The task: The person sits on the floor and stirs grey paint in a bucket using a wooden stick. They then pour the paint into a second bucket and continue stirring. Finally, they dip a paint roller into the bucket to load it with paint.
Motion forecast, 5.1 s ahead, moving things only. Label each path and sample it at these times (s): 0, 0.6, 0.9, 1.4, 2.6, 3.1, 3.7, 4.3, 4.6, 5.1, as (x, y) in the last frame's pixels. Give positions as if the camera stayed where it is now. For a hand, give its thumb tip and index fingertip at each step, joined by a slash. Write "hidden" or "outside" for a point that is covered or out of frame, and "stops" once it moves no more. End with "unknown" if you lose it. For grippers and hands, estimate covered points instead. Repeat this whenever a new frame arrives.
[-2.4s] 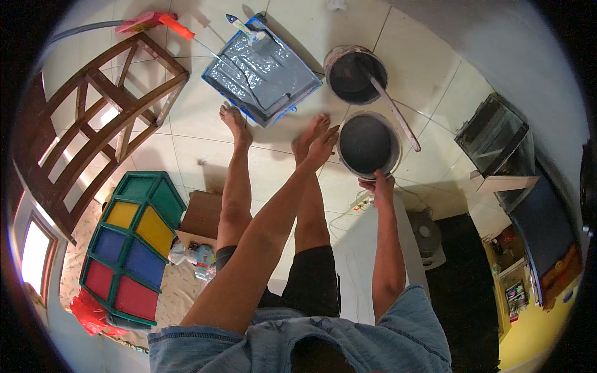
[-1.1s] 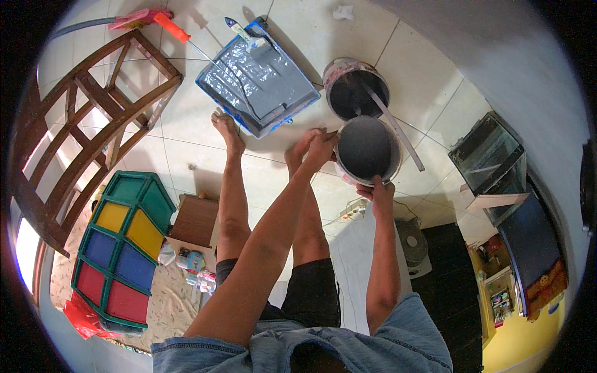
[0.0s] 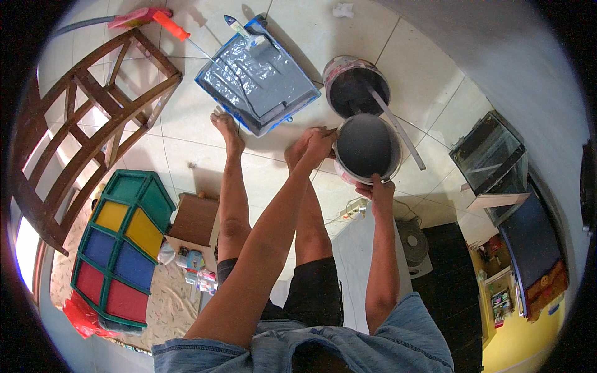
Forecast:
small white paint bucket with red label: (367, 149) (366, 151) (365, 152) (368, 164) (414, 111) stops
long wooden stirring stick: (395, 124) (395, 124) (395, 124) (395, 124) (395, 124) (392, 116) (395, 120) (387, 126) (392, 139) (395, 136)
left hand: (336, 134)/(340, 134) (336, 135)/(336, 128) (340, 140)/(341, 137) (317, 165)/(317, 150) (270, 182)/(269, 162) (272, 195)/(269, 173) (271, 193)/(268, 172) (274, 192)/(270, 168) stops
right hand: (374, 172)/(366, 176) (373, 172)/(366, 176) (371, 175)/(365, 178) (370, 187)/(365, 186) (419, 136)/(423, 133) (406, 110)/(404, 104) (405, 111)/(403, 108) (395, 117)/(394, 115) stops

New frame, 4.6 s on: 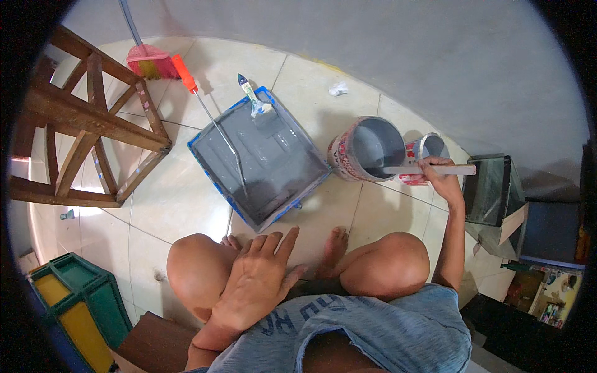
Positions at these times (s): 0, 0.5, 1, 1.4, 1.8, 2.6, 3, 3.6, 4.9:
long wooden stirring stick: (429, 170) (430, 165) (429, 170) (411, 154) (425, 156) (424, 161) (414, 152) (411, 157) (417, 157)
right hand: (421, 161)/(416, 165) (421, 158)/(416, 160) (422, 164)/(419, 168) (403, 148)/(400, 152) (418, 151)/(417, 154) (414, 157)/(412, 158) (411, 146)/(410, 148) (405, 152)/(405, 157) (411, 149)/(408, 153)

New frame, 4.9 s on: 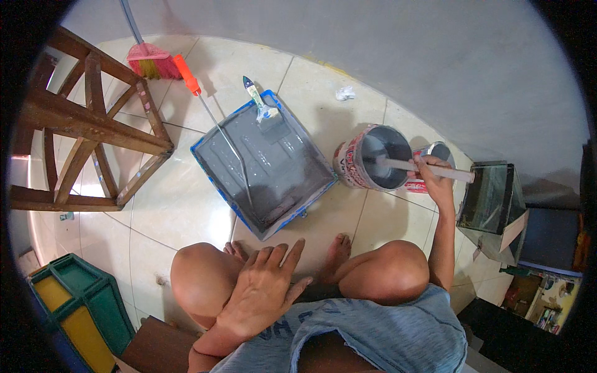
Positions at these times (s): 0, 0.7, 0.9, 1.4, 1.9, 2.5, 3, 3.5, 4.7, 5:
long wooden stirring stick: (424, 169) (431, 169) (426, 182) (431, 154) (438, 169) (423, 169) (425, 175) (431, 179) (430, 175) (426, 169)
right hand: (418, 159)/(414, 163) (428, 160)/(425, 165) (422, 172)/(416, 176) (431, 144)/(429, 150) (430, 161)/(428, 167) (421, 162)/(417, 166) (419, 168)/(416, 172) (426, 168)/(422, 173) (424, 164)/(421, 170) (422, 161)/(419, 165)

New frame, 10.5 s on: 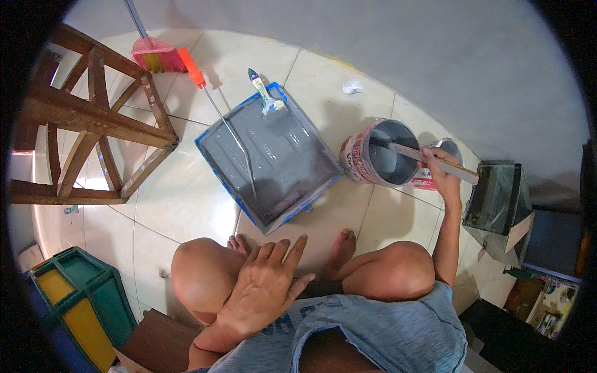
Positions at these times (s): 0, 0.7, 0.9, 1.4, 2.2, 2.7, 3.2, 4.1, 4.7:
long wooden stirring stick: (431, 161) (436, 171) (430, 165) (433, 172) (439, 171) (435, 169) (444, 171) (434, 159) (439, 172)
right hand: (425, 152)/(422, 153) (424, 161)/(424, 165) (421, 155)/(417, 161) (425, 160)/(421, 163) (433, 161)/(434, 170) (433, 158)/(433, 169) (437, 157)/(435, 166) (434, 148)/(431, 156) (434, 158)/(431, 170)

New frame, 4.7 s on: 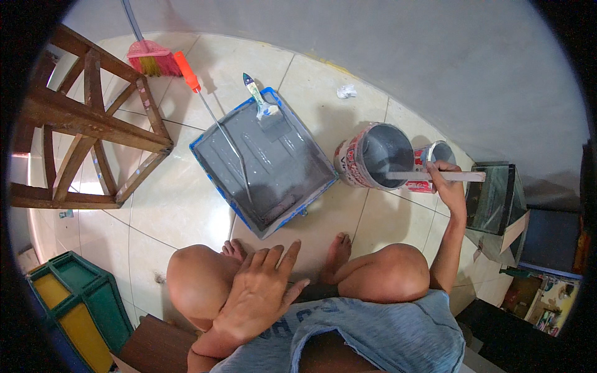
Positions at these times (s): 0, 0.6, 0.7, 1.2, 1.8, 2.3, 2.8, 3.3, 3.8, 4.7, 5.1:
long wooden stirring stick: (436, 176) (424, 170) (429, 176) (429, 175) (421, 152) (425, 167) (441, 171) (444, 187) (470, 193) (426, 187) (434, 178)
left hand: (306, 283)/(296, 243) (309, 286)/(299, 244) (309, 286)/(299, 243) (307, 284)/(298, 243) (308, 284)/(299, 241) (309, 287)/(300, 243) (309, 285)/(300, 243) (309, 284)/(298, 242) (308, 286)/(298, 244) (301, 282)/(296, 241) (293, 274)/(284, 237)
right hand: (430, 162)/(427, 174) (416, 160)/(415, 169) (421, 165)/(420, 173) (421, 166)/(419, 171) (412, 142)/(411, 148) (414, 158)/(414, 164) (440, 160)/(438, 167) (483, 201)/(477, 197) (511, 218)/(505, 213) (427, 175)/(419, 180) (428, 165)/(422, 171)

